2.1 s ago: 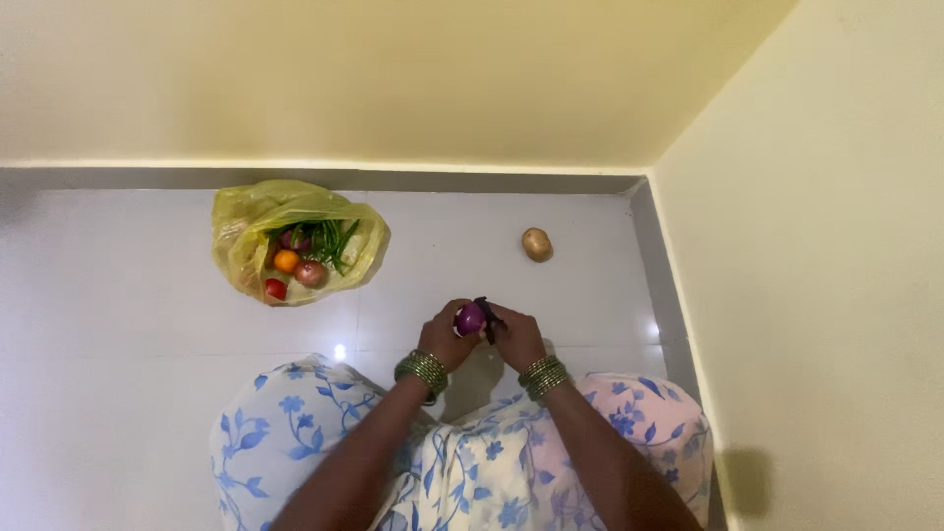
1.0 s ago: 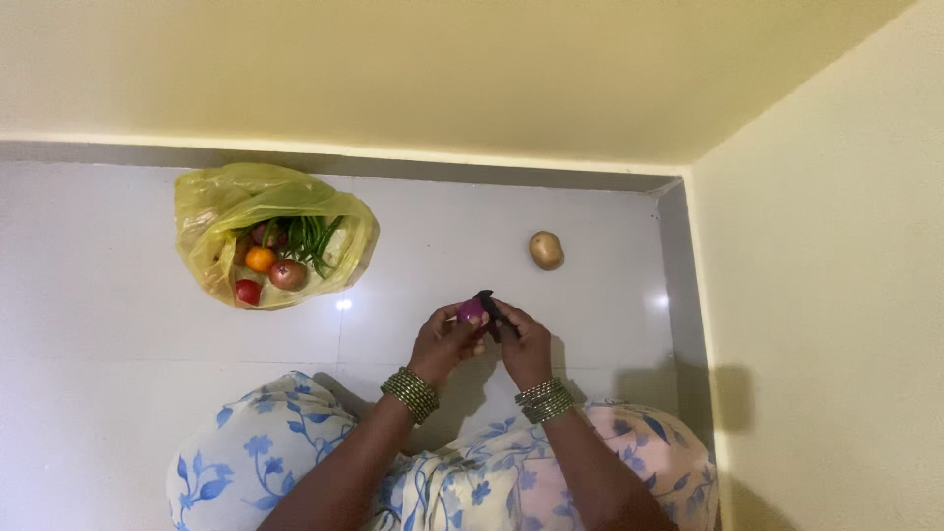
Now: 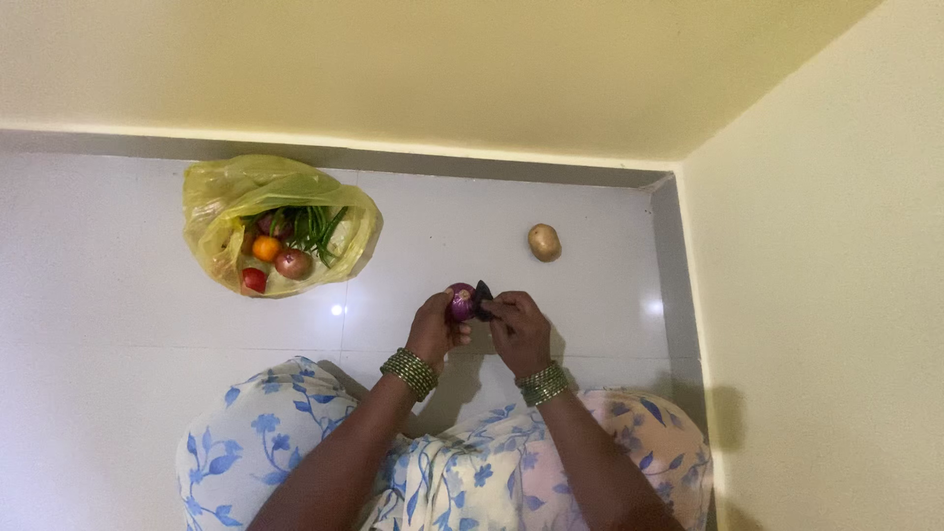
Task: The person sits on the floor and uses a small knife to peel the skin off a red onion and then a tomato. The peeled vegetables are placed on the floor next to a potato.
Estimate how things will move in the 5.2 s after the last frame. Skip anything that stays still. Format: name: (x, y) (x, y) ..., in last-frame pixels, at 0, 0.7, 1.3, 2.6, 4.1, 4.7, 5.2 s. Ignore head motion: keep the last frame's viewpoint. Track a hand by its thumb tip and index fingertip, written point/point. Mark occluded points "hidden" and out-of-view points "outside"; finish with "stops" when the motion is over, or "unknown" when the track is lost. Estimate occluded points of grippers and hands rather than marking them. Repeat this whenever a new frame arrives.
purple-red onion: (460, 301) (462, 316) (488, 263) (501, 247) (482, 240) stops
small black scrub pad: (482, 299) (475, 299) (477, 332) stops
left hand: (447, 291)/(463, 300) (461, 307)/(468, 302) (492, 268)/(484, 247) (499, 262)/(503, 227) (364, 218)/(357, 208) (277, 288)/(253, 274) (275, 275)/(254, 272)
right hand: (495, 317)/(487, 302) (493, 321)/(477, 300) (493, 336)/(482, 326) (480, 336)/(475, 329) (489, 334)/(473, 324) stops

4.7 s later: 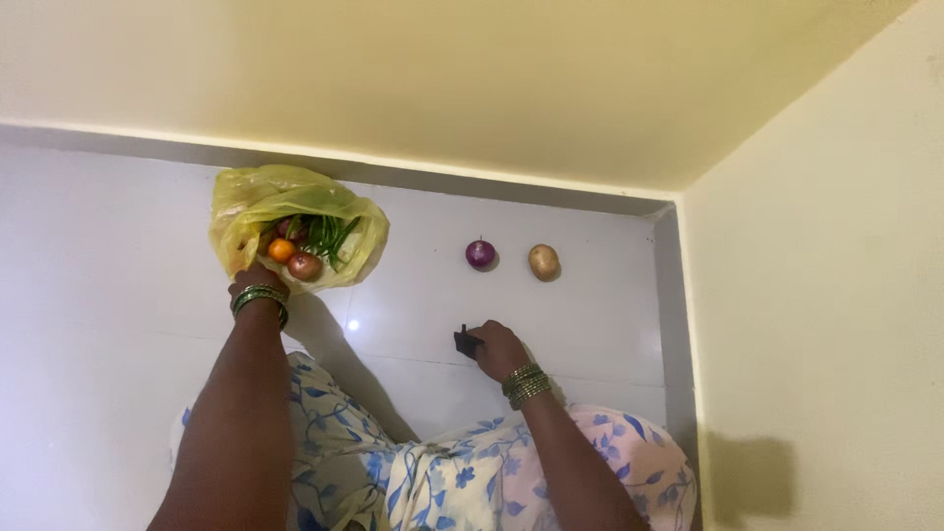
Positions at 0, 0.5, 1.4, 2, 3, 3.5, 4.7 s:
red tomato: hidden hidden (423, 331) (448, 358) (462, 367) (456, 361) (467, 371)
small black scrub pad: (468, 344) (466, 339) (477, 340) (461, 362) (480, 357) (468, 357) (484, 360)
left hand: (279, 283)/(258, 268) (278, 270)/(259, 265) (428, 351)/(429, 318) (466, 380)/(460, 350) (473, 385)/(465, 350) stops
right hand: (484, 348)/(469, 334) (484, 343)/(467, 329) (483, 343)/(477, 330) (485, 388)/(463, 367) (496, 367)/(481, 346) (488, 373)/(469, 356) (497, 365)/(485, 345)

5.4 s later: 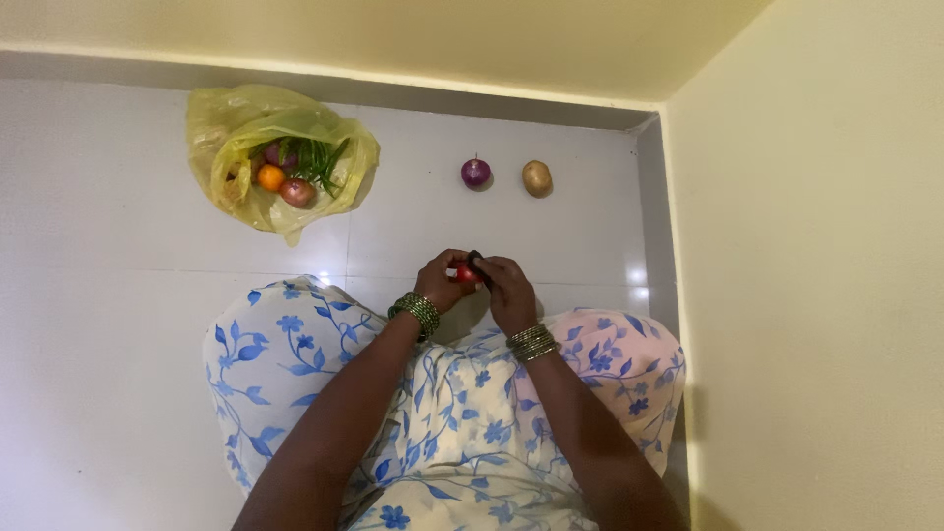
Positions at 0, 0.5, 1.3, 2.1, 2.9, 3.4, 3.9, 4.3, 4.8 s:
right hand: (495, 278)/(477, 260) (496, 276)/(482, 259) (489, 274)/(476, 260) (484, 278)/(479, 256) (483, 281)/(476, 259) (480, 281)/(464, 266) (486, 268)/(482, 255) (476, 285)/(463, 265) (484, 274)/(474, 261)

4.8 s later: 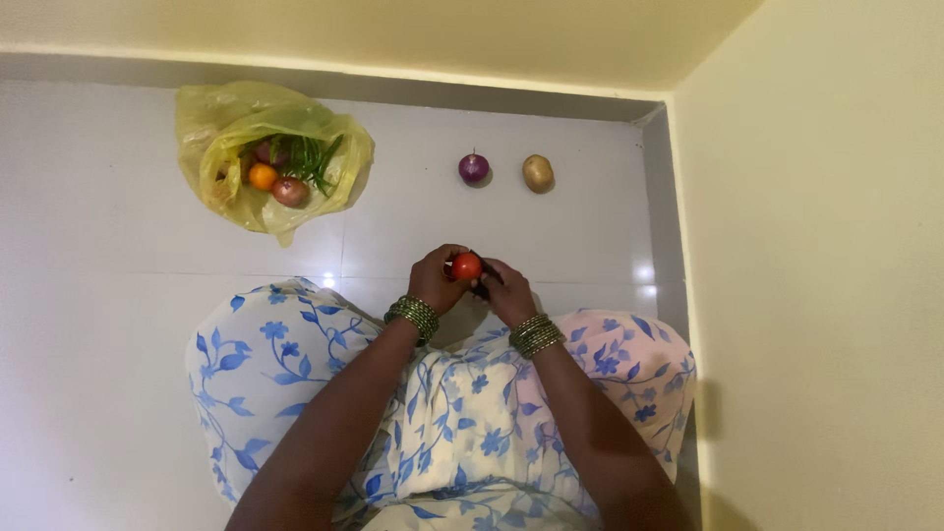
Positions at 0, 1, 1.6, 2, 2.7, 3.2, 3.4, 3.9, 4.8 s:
right hand: (484, 275)/(474, 262) (489, 275)/(479, 252) (489, 277)/(479, 247) (484, 277)/(470, 251) (485, 277)/(480, 246) (484, 272)/(476, 249) (492, 270)/(482, 243) stops

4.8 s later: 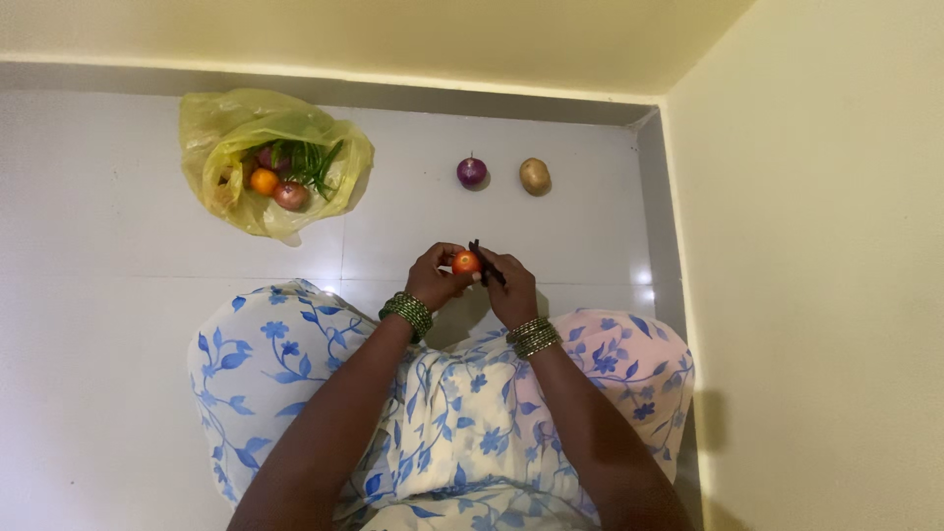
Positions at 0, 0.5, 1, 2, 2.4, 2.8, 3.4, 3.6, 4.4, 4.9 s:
right hand: (489, 271)/(479, 246) (488, 273)/(479, 244) (490, 272)/(477, 243) (485, 274)/(471, 247) (489, 269)/(479, 243) (485, 274)/(474, 250) (481, 280)/(483, 253) (473, 280)/(484, 249) (485, 267)/(472, 245) (485, 276)/(478, 249)

